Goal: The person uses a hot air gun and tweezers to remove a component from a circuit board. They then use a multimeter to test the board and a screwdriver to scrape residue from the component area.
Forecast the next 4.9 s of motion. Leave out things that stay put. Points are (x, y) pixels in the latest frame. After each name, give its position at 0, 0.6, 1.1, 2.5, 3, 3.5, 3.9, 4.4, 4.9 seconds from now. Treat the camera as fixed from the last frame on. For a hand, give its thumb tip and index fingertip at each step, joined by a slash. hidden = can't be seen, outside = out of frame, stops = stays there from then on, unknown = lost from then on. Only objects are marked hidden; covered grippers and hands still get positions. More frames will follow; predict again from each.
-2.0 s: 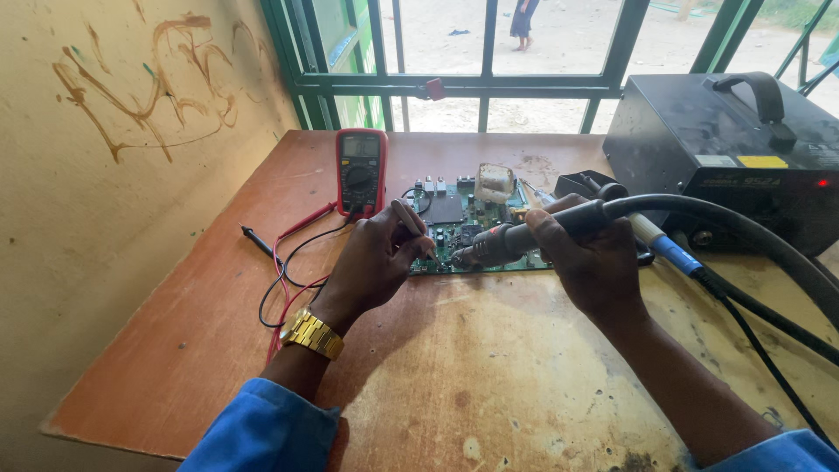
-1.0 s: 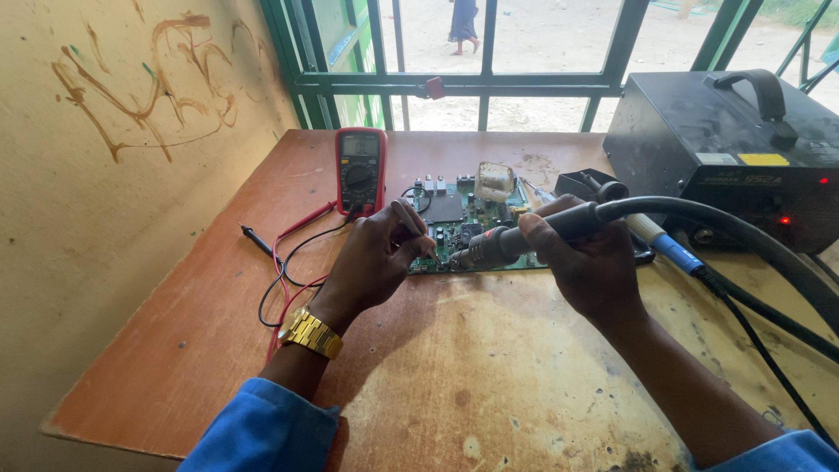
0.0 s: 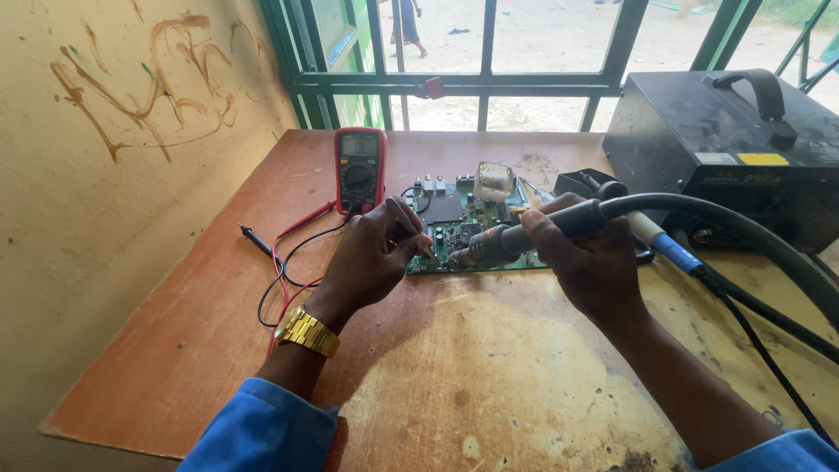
hot air gun: (535, 233) (539, 231) (538, 231) (566, 210) (580, 207) (590, 198) (611, 196) (606, 197) (615, 193)
metal tweezers: (412, 228) (413, 229) (415, 233) (421, 188) (418, 190) (439, 199) (498, 236) (506, 248) (431, 191)
left hand: (428, 242)/(420, 230) (426, 242)/(416, 229) (426, 244)/(422, 235) (440, 184)/(429, 183) (433, 183)/(419, 182) (457, 202)/(446, 203) (513, 245)/(513, 242) (521, 256)/(512, 257) (449, 190)/(440, 187)
right hand: (528, 210)/(523, 224) (533, 208)/(527, 226) (534, 206)/(528, 224) (572, 185)/(564, 204) (592, 180)/(583, 201) (604, 175)/(598, 194) (626, 166)/(621, 194) (623, 168)/(616, 188) (630, 161)/(626, 191)

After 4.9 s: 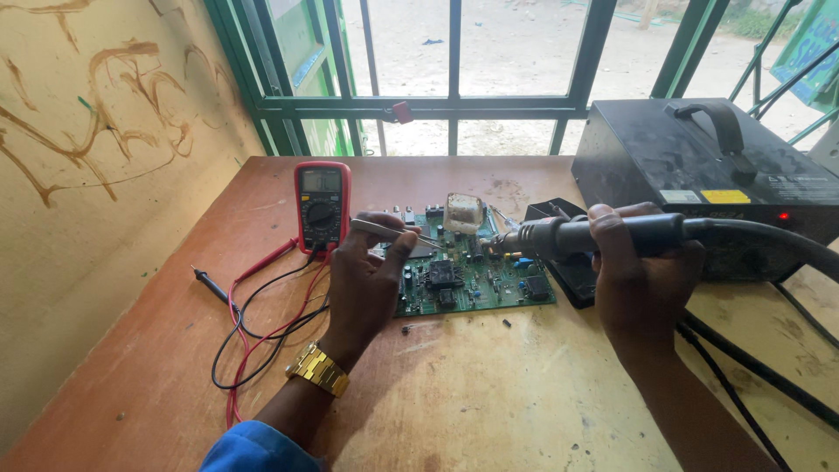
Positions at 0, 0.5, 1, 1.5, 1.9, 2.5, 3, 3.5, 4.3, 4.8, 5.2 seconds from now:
hot air gun: (583, 237) (567, 238) (555, 240) (550, 242) (533, 260) (509, 278) (505, 279) stops
metal tweezers: (396, 235) (373, 230) (384, 240) (376, 235) (385, 240) (394, 246) (393, 246) (375, 247) (376, 265) (381, 271) (382, 273)
left hand: (414, 233)/(405, 230) (390, 230)/(381, 225) (399, 238)/(391, 236) (392, 240)/(381, 233) (402, 248)/(392, 244) (408, 257)/(399, 247) (407, 258)/(397, 253) (396, 246)/(387, 253) (386, 254)/(358, 255) (389, 258)/(357, 275) (383, 257)/(350, 281)
right hand: (596, 205)/(594, 235) (581, 212)/(576, 237) (564, 220)/(562, 237) (559, 220)/(558, 242) (536, 240)/(535, 259) (511, 262)/(511, 278) (507, 264)/(507, 279) (510, 264)/(509, 278) (505, 270)/(505, 281) stops

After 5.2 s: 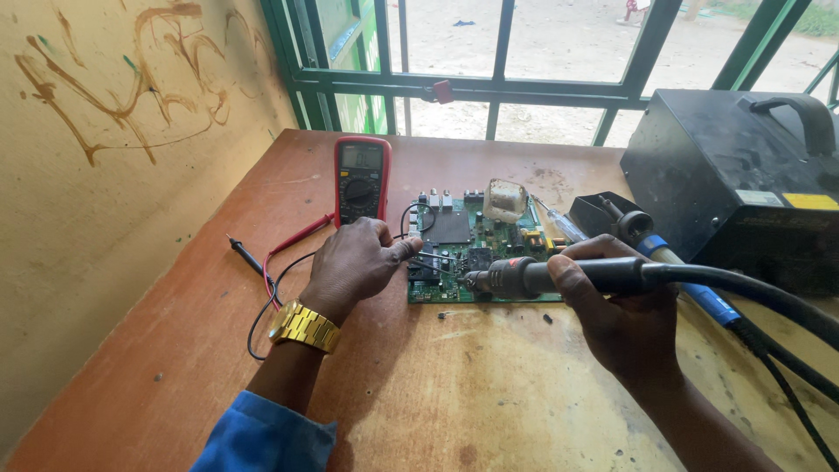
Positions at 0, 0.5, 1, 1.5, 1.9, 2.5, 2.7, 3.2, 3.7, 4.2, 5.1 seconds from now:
left hand: (422, 239)/(386, 262) (429, 248)/(394, 269) (427, 267)/(416, 266) (430, 265)/(413, 272) (432, 266)/(411, 274) (431, 268)/(414, 274) (432, 268)/(413, 275) (422, 267)/(406, 277) stops
right hand: (558, 262)/(558, 275) (561, 259)/(557, 272) (558, 254)/(558, 264) (564, 251)/(567, 259) (563, 252)/(560, 262) stops

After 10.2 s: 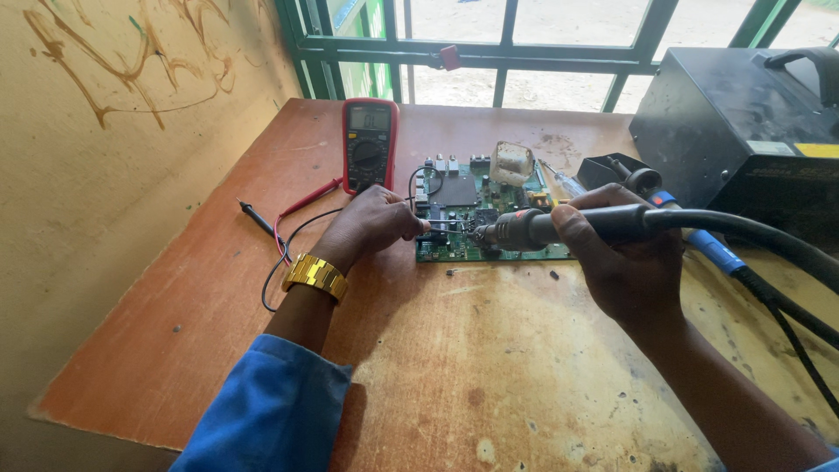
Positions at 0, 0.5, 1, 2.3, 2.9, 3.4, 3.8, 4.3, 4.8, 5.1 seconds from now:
hot air gun: (560, 227) (559, 226) (560, 226) (566, 223) (574, 218) (609, 204) (594, 209) (616, 190) (641, 174) (641, 165)
metal tweezers: (433, 224) (432, 223) (432, 223) (431, 223) (429, 225) (453, 235) (516, 275) (516, 284) stops
small translucent flux container: (511, 163) (511, 163) (511, 163) (511, 163) (511, 163) (511, 163) (511, 163) (511, 163) (517, 162) (483, 134)
left hand: (417, 229)/(419, 239) (429, 226)/(417, 239) (430, 226)/(413, 239) (425, 226)/(397, 234) (426, 231)/(398, 243) (435, 245)/(427, 259) (495, 279)/(482, 287) (495, 213)/(490, 198) (520, 177)/(515, 117) (482, 142)/(461, 87)
right hand: (561, 207)/(563, 215) (563, 211)/(564, 223) (563, 210)/(561, 224) (571, 205)/(570, 219) (580, 198)/(577, 214) (621, 175)/(625, 201) (598, 188)/(602, 205) (624, 166)/(626, 185) (647, 152)/(654, 168) (635, 150)/(644, 156)

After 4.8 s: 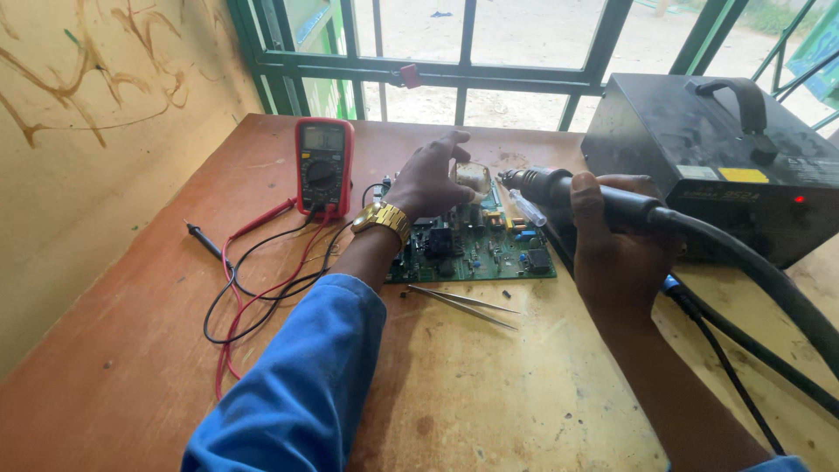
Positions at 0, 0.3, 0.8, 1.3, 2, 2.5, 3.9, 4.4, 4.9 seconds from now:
hot air gun: (579, 197) (578, 188) (577, 183) (586, 182) (584, 182) (584, 180) (590, 181) (592, 183) (596, 184)
green circuit board: (459, 231) (459, 231) (459, 231) (459, 231) (448, 257) (449, 252) (455, 260) stops
small translucent flux container: (471, 181) (438, 152) (411, 155) (385, 157) stops
left hand: (474, 195)/(469, 136) (437, 161)/(416, 106) (413, 159)/(388, 130) (444, 186)/(449, 167) (421, 198)/(411, 191) (399, 210)/(384, 206) (415, 222)/(392, 216) (409, 227)/(377, 218) (400, 235)/(367, 233)
right hand: (584, 176)/(591, 191) (571, 174)/(581, 179) (563, 178)/(583, 167) (573, 173)/(592, 165) (576, 170)/(590, 168) (577, 169)/(592, 165) (581, 168)/(594, 166) (589, 167)/(603, 164) (592, 162)/(595, 168)

